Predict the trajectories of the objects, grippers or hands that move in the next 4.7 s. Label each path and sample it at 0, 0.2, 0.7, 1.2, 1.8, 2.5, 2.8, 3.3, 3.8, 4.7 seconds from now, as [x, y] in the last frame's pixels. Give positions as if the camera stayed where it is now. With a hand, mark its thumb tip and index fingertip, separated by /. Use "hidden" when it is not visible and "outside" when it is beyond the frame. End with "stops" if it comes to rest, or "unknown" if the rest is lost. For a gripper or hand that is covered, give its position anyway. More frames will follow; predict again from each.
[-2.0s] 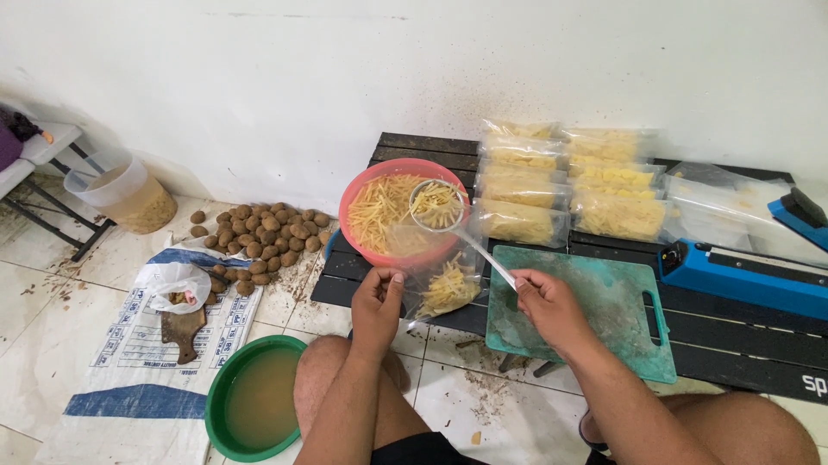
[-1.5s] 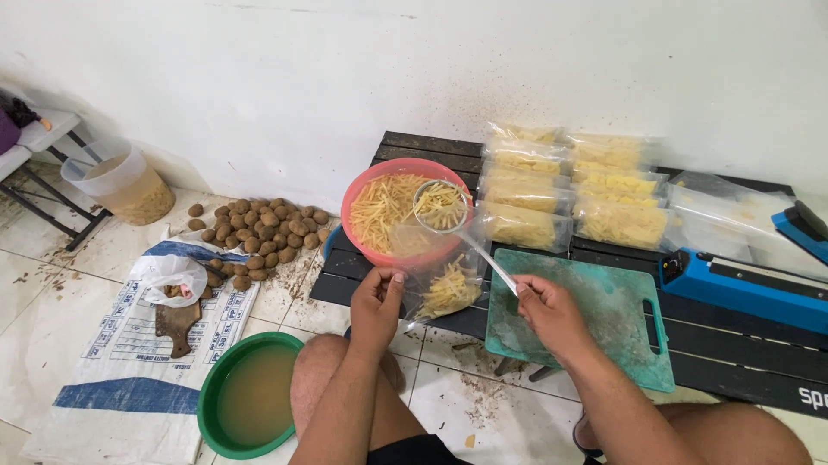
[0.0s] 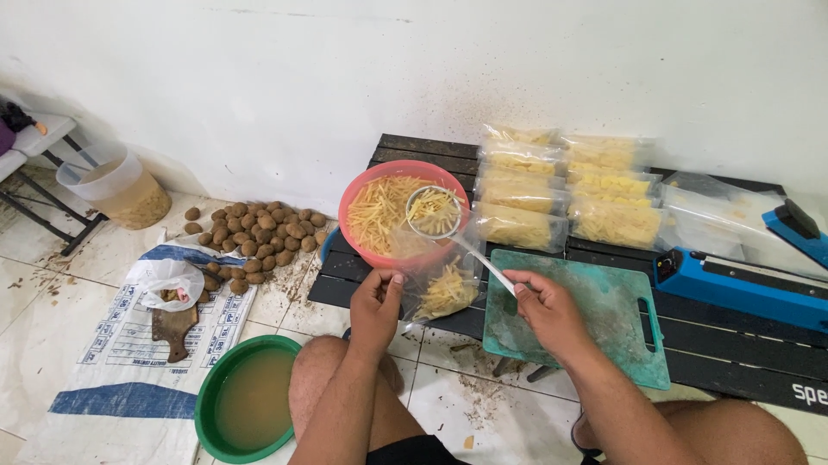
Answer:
metal strainer ladle: [450, 234] [452, 233] [468, 199] [501, 186] [485, 235] [467, 274] [457, 258] [475, 245] [463, 263] [451, 261]
right hand: [519, 286]/[504, 275] [520, 287]/[505, 275] [551, 242]/[533, 232] [626, 204]/[601, 203] [599, 211]/[580, 215] [562, 288]/[543, 270] [576, 284]/[548, 266] [603, 260]/[585, 245] [554, 272]/[533, 260] [549, 278]/[530, 266]

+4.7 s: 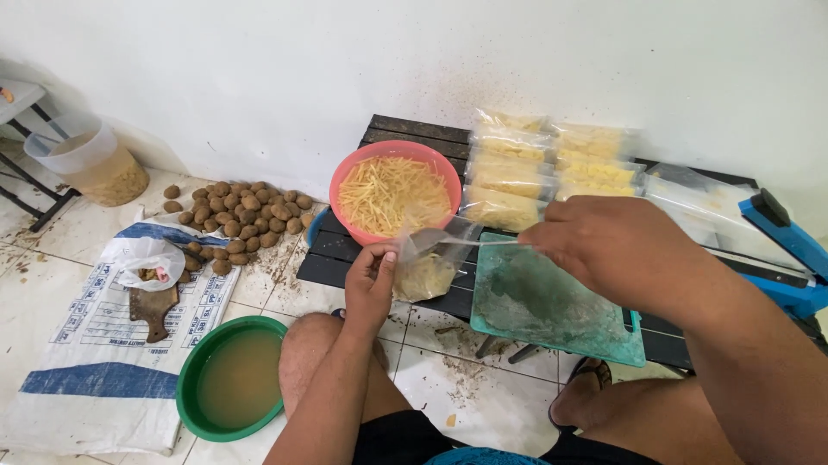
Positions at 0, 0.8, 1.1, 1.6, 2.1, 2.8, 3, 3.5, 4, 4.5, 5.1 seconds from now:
metal strainer ladle: [450, 239] [470, 223] [466, 176] [439, 177] [440, 185] [434, 194] [428, 198] [427, 194] [393, 200] [437, 188] [412, 205]
right hand: [547, 256]/[528, 246] [599, 244]/[576, 227] [586, 201]/[566, 196] [491, 201]/[480, 189] [511, 208]/[498, 203] [503, 215]/[491, 211] [490, 221]/[478, 219] [495, 210]/[482, 206] [467, 208]/[455, 207] [496, 199]/[489, 200] [479, 211]/[467, 209]

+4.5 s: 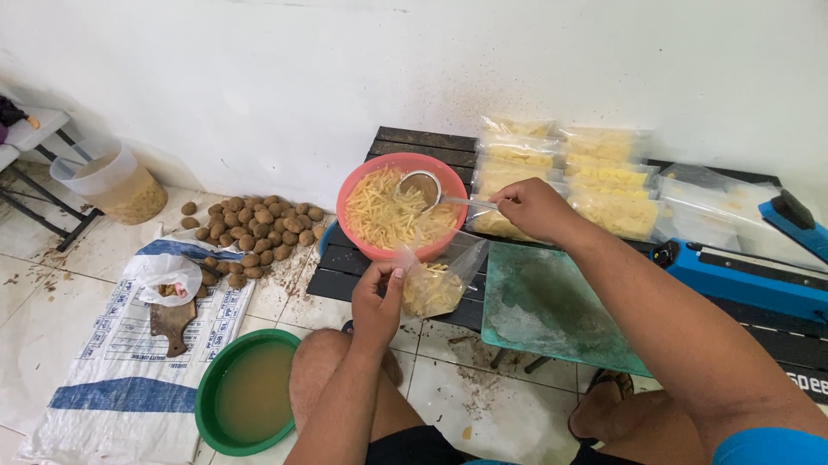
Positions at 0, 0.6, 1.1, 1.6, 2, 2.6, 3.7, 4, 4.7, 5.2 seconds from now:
metal strainer ladle: [440, 198] [415, 216] [400, 194] [429, 217] [407, 223] [437, 192] [443, 197] [458, 198] [429, 215] [424, 217]
right hand: [500, 207]/[493, 208] [482, 220]/[470, 219] [475, 202]/[460, 199] [493, 221]/[485, 218] [475, 229]/[462, 226] [521, 213]/[505, 204] [522, 236]/[507, 226] [522, 226]/[509, 220] [490, 224]/[479, 223] [494, 226]/[480, 221]

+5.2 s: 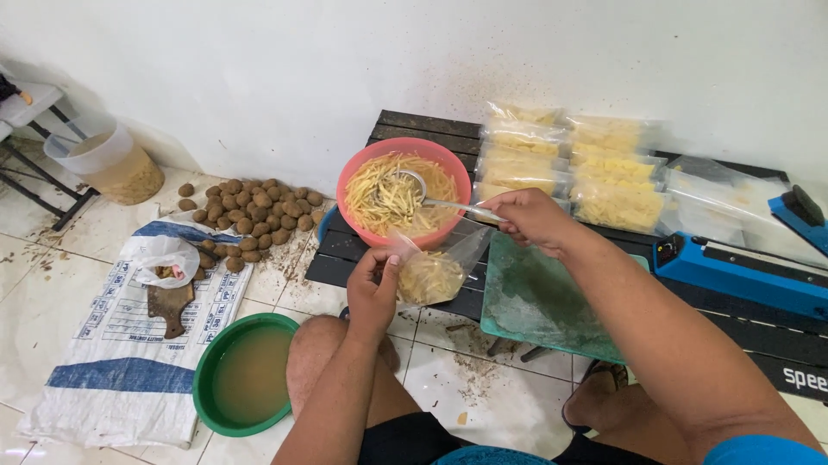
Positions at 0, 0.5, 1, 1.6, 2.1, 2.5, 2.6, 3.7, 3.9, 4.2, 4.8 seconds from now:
metal strainer ladle: [424, 200] [418, 200] [412, 215] [408, 189] [417, 194] [434, 203] [434, 202] [432, 192] [431, 196] [431, 173] [437, 175]
right hand: [495, 210]/[481, 205] [498, 206]/[483, 202] [486, 225]/[474, 222] [479, 198]/[465, 193] [483, 199]/[472, 197] [506, 217]/[494, 212] [506, 216]/[493, 211] [509, 217]/[494, 210] [508, 221]/[492, 215] [511, 214]/[495, 206] [512, 217]/[497, 208]

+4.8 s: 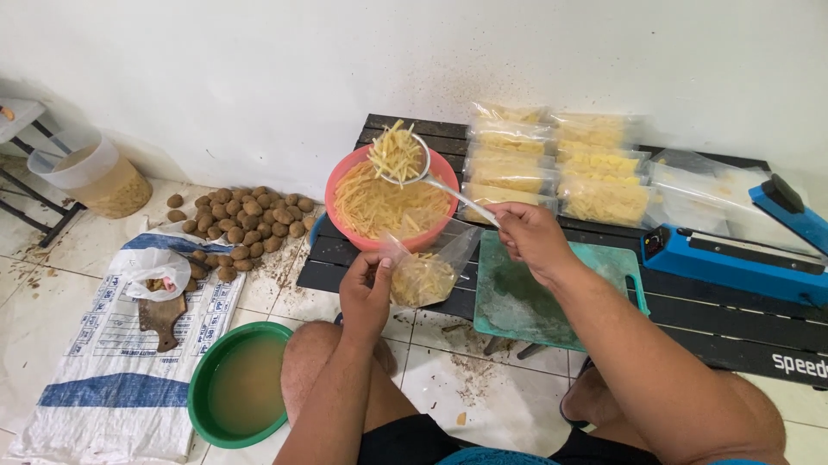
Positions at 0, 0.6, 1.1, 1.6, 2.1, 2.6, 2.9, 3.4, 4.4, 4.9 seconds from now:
metal strainer ladle: [424, 177] [424, 172] [424, 188] [430, 197] [431, 197] [430, 202] [426, 204] [430, 210] stops
right hand: [500, 215]/[486, 207] [503, 212]/[488, 204] [500, 220]/[485, 211] [509, 223]/[493, 215] [508, 226]/[492, 219] [511, 231]/[493, 223] [502, 239]/[487, 230] [490, 262]/[479, 250] [495, 268]/[484, 254] [495, 269]/[486, 256]

